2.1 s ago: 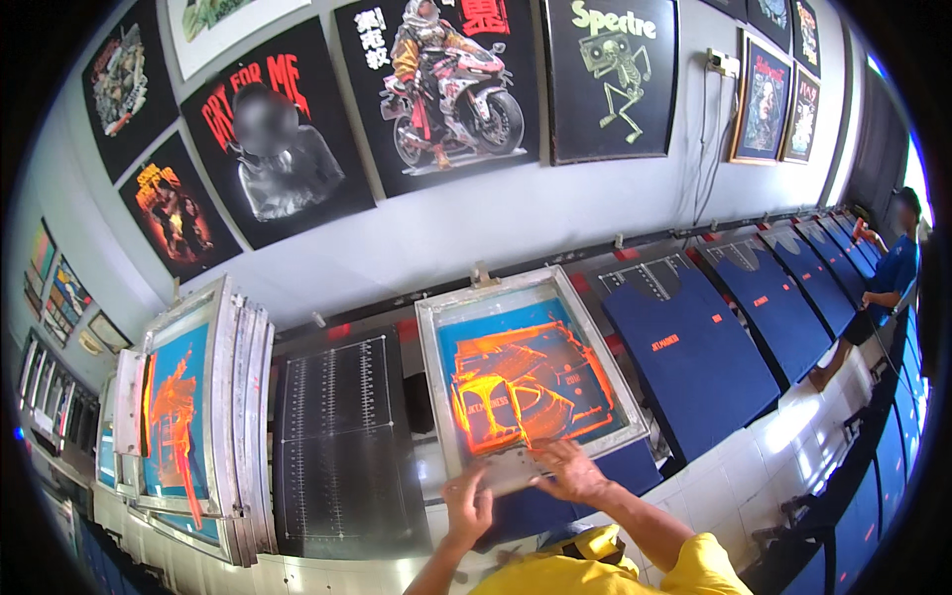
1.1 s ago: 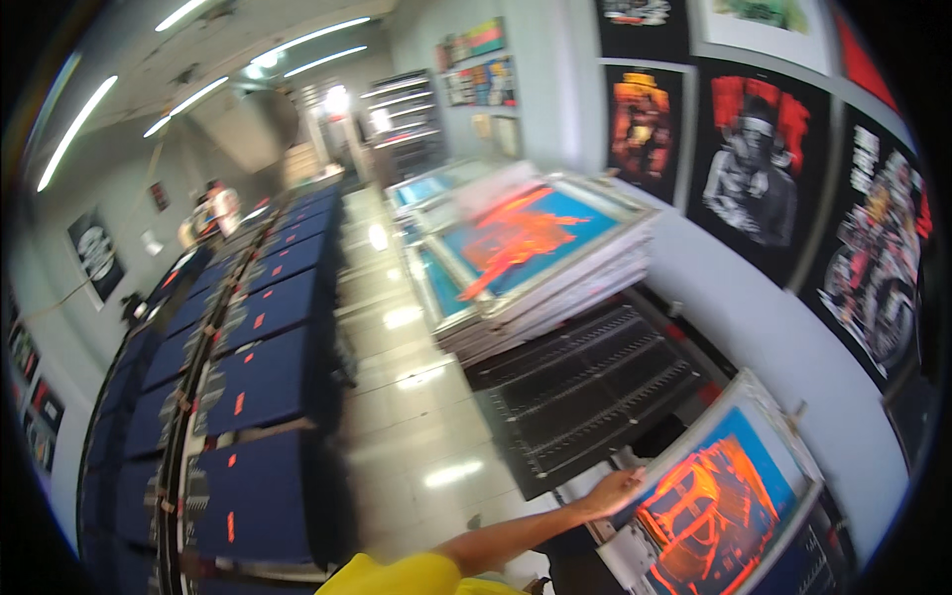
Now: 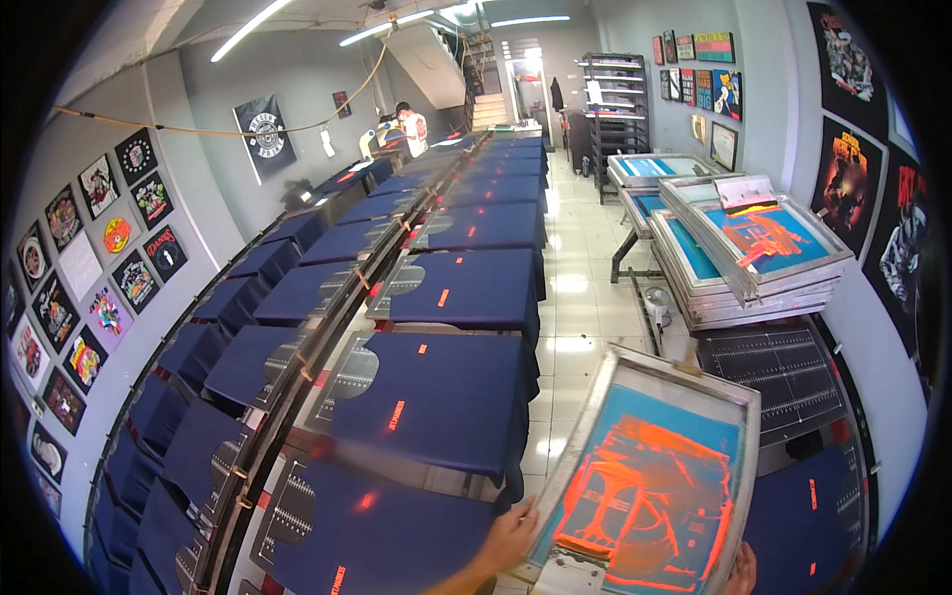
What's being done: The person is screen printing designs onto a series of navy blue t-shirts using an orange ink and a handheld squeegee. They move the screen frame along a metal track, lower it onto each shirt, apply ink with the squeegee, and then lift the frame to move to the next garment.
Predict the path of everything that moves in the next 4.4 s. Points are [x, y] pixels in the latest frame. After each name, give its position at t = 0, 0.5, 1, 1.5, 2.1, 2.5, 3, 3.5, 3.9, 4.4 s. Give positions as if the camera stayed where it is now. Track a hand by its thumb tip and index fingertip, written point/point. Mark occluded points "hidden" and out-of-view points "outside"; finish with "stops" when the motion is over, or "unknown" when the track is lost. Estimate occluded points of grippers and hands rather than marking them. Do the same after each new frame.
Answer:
aluminium screen printing frame with blue mesh: [650, 483] [564, 387] [538, 284] [519, 217] [527, 178] [524, 167] [526, 146] [530, 139] [526, 137] [520, 134]
metal-handled squeegee: [571, 577] [519, 488] [517, 370] [508, 276] [522, 217] [520, 198] [524, 170] [532, 158] [531, 153] [533, 148]
left hand: [535, 512]/[535, 498] [455, 443]/[461, 436] [454, 345]/[463, 348] [459, 265]/[464, 268] [481, 218]/[481, 221] [484, 201]/[487, 205] [496, 170]/[497, 173] [509, 157]/[509, 161] [510, 153]/[510, 157] [515, 150]/[513, 152]
right hand: [742, 565]/[742, 547] [673, 431]/[664, 420] [623, 318]/[617, 311] [586, 237]/[582, 234] [571, 188]/[568, 189] [562, 175]/[559, 176] [559, 153]/[556, 154] [558, 144]/[554, 146] [550, 140]/[547, 142] [543, 134]/[540, 136]

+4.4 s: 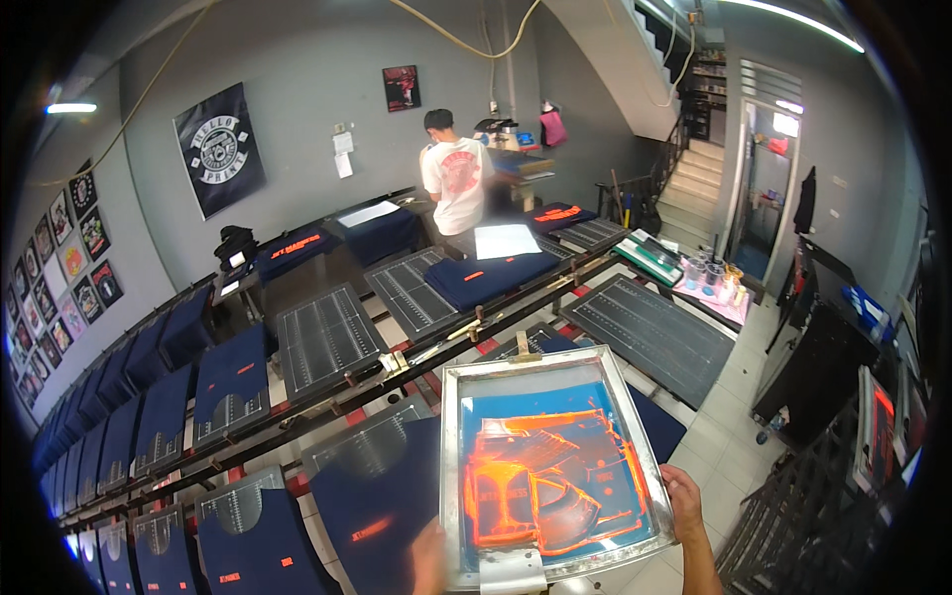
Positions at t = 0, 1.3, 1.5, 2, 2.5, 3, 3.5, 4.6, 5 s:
aluminium screen printing frame with blue mesh: [547, 464] [557, 394] [553, 394] [550, 395] [550, 401] stops
metal-handled squeegee: [512, 570] [566, 484] [561, 486] [562, 490] [561, 493] [569, 481] [562, 453] [568, 468] [528, 431]
left hand: [437, 528]/[447, 515] [500, 483]/[494, 485] [496, 482]/[491, 485] [494, 487]/[488, 489] [492, 487]/[491, 492] [543, 521]/[542, 521] [575, 492]/[592, 491] [562, 483]/[556, 465] [519, 443]/[517, 431]
right hand: [670, 482]/[661, 469] [628, 366]/[616, 364] [627, 370]/[615, 367] [626, 372]/[613, 369] [618, 388]/[609, 377] [602, 486]/[577, 467] [579, 448]/[568, 436] [582, 462]/[571, 454] [547, 430]/[537, 420]

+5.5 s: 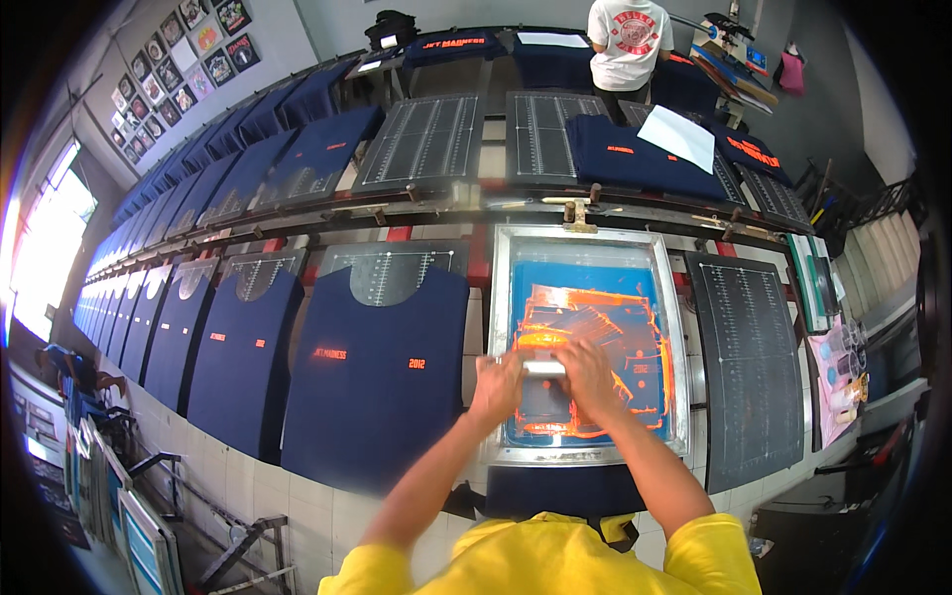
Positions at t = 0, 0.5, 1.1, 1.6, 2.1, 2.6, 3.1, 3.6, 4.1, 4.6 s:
aluminium screen printing frame with blue mesh: [586, 345] [586, 345] [586, 345] [588, 347] [580, 345] [420, 358] [375, 344] [374, 336] [377, 335] [370, 341]
metal-handled squeegee: [543, 366] [543, 435] [540, 445] [534, 447] [535, 451] [382, 456] [336, 421] stops
left hand: [521, 373]/[530, 360] [522, 456]/[532, 436] [483, 416]/[476, 392] [480, 399]/[476, 387] [479, 397]/[470, 380] [334, 400]/[339, 386] [298, 369]/[307, 362] [295, 370]/[306, 366] [300, 368]/[311, 365] [311, 442]/[325, 451]
right hand: [562, 375]/[558, 359] [558, 455]/[554, 431] [634, 407]/[644, 386] [687, 386]/[680, 371] [709, 395]/[691, 374] [561, 419]/[556, 388] [479, 382]/[484, 363] [477, 384]/[483, 365] [451, 384]/[470, 366] [352, 450]/[337, 416]

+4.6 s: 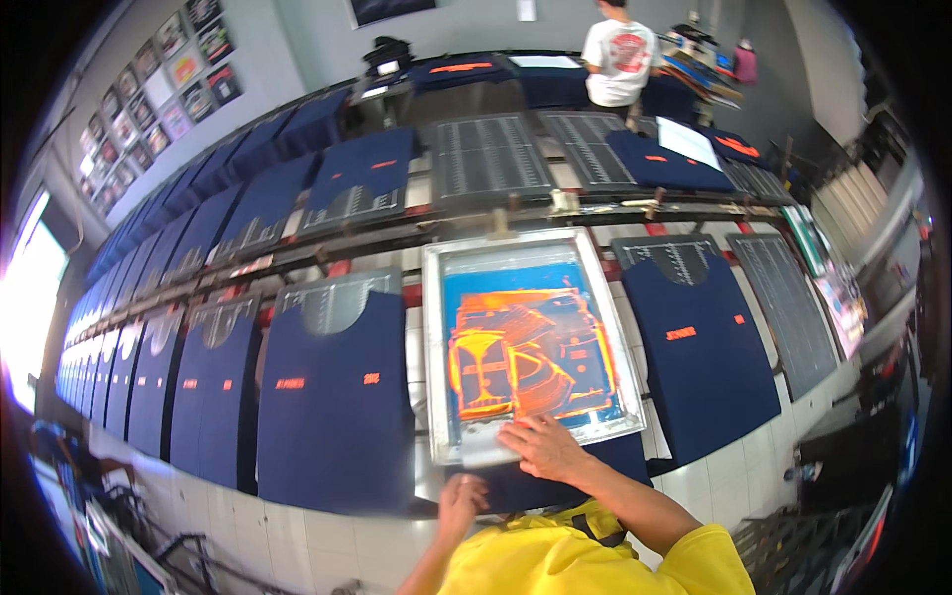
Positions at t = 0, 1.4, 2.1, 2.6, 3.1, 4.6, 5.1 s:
metal-handled squeegee: [488, 442] [491, 412] [484, 419] [482, 363] [499, 366] [497, 439] [504, 439]
left hand: [465, 477]/[480, 483] [467, 450]/[459, 433] [461, 431]/[468, 411] [458, 369]/[464, 360] [482, 379]/[483, 362] [484, 465]/[486, 447] [437, 413]/[430, 396]
right hand: [522, 467]/[503, 434] [510, 428]/[499, 403] [506, 425]/[494, 408] [499, 367]/[492, 351] [518, 359]/[505, 351] [508, 467]/[506, 435] [617, 376]/[627, 360]

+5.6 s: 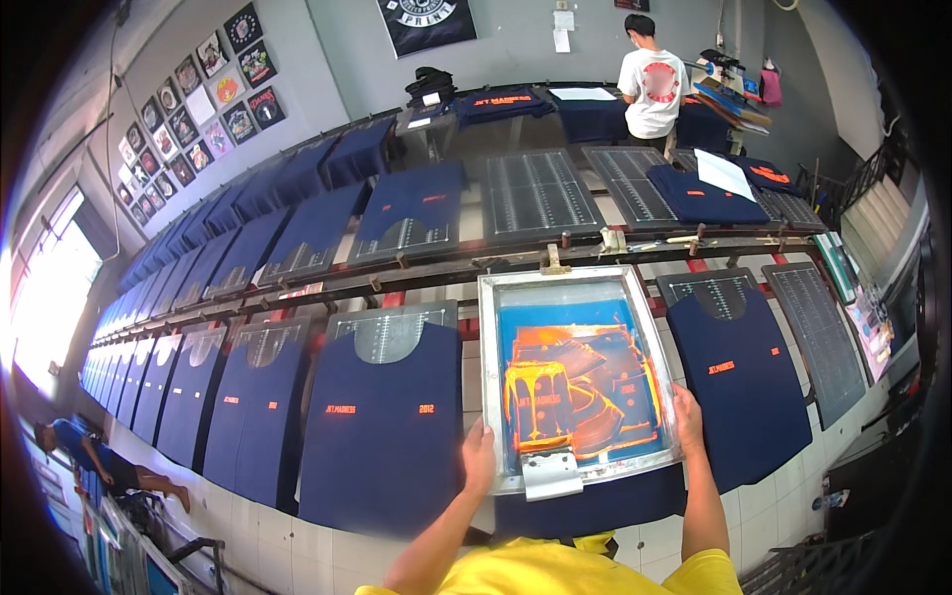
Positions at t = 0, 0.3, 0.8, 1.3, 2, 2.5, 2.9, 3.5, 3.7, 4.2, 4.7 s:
aluminium screen printing frame with blue mesh: [577, 382] [570, 381] [427, 409] [375, 398] [377, 388] [382, 392] [374, 393] [379, 390] stops
metal-handled squeegee: [550, 473] [542, 484] [399, 504] [346, 477] [347, 473] [348, 470] [342, 469] [353, 428] [359, 381] stops
left hand: [487, 428]/[484, 416] [478, 431]/[472, 418] [354, 452]/[354, 437] [309, 427]/[315, 417] [311, 422]/[320, 415] [314, 422]/[319, 414] [309, 477]/[315, 479] [365, 481]/[377, 492] [365, 483]/[374, 495] [359, 485]/[369, 497] [356, 487]/[365, 503]
right hand: [678, 396]/[673, 386] [699, 407]/[683, 395] [561, 453]/[557, 432] [484, 433]/[489, 419] [482, 429]/[487, 416] [467, 428]/[478, 411] [356, 494]/[354, 463] [363, 437]/[359, 421] [367, 393]/[367, 376] stops

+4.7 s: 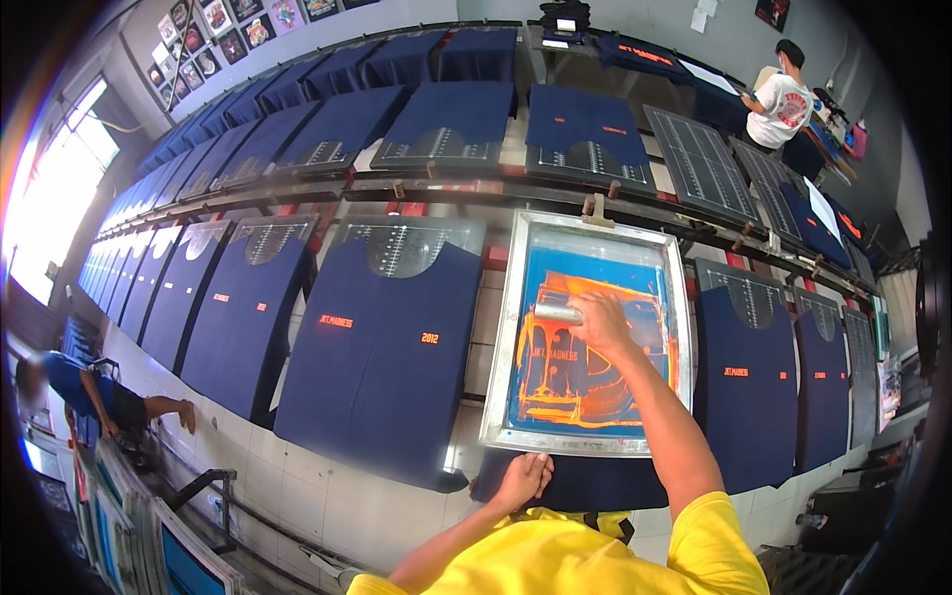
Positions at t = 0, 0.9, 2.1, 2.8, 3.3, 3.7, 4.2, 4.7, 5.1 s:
aluminium screen printing frame with blue mesh: [595, 333] [592, 337] [592, 337] [592, 337] [592, 343] [595, 341] [561, 340] [388, 333] [378, 314]
metal-handled squeegee: [559, 312] [548, 420] [556, 341] [540, 431] [538, 432] [535, 434] [501, 451] [333, 420] [323, 389]
left hand: [545, 452]/[549, 470] [521, 438]/[534, 415] [533, 344]/[543, 331] [514, 450]/[526, 436] [479, 393]/[474, 369] [492, 380]/[488, 366] [453, 391]/[447, 371] [302, 365]/[309, 352] [292, 337]/[302, 329]
right hand: [570, 330]/[568, 310] [567, 429]/[560, 415] [572, 350]/[569, 334] [643, 430]/[600, 408] [673, 398]/[687, 382] [682, 389]/[690, 369] [691, 417]/[687, 391] [507, 405]/[522, 377] [481, 371]/[499, 349]

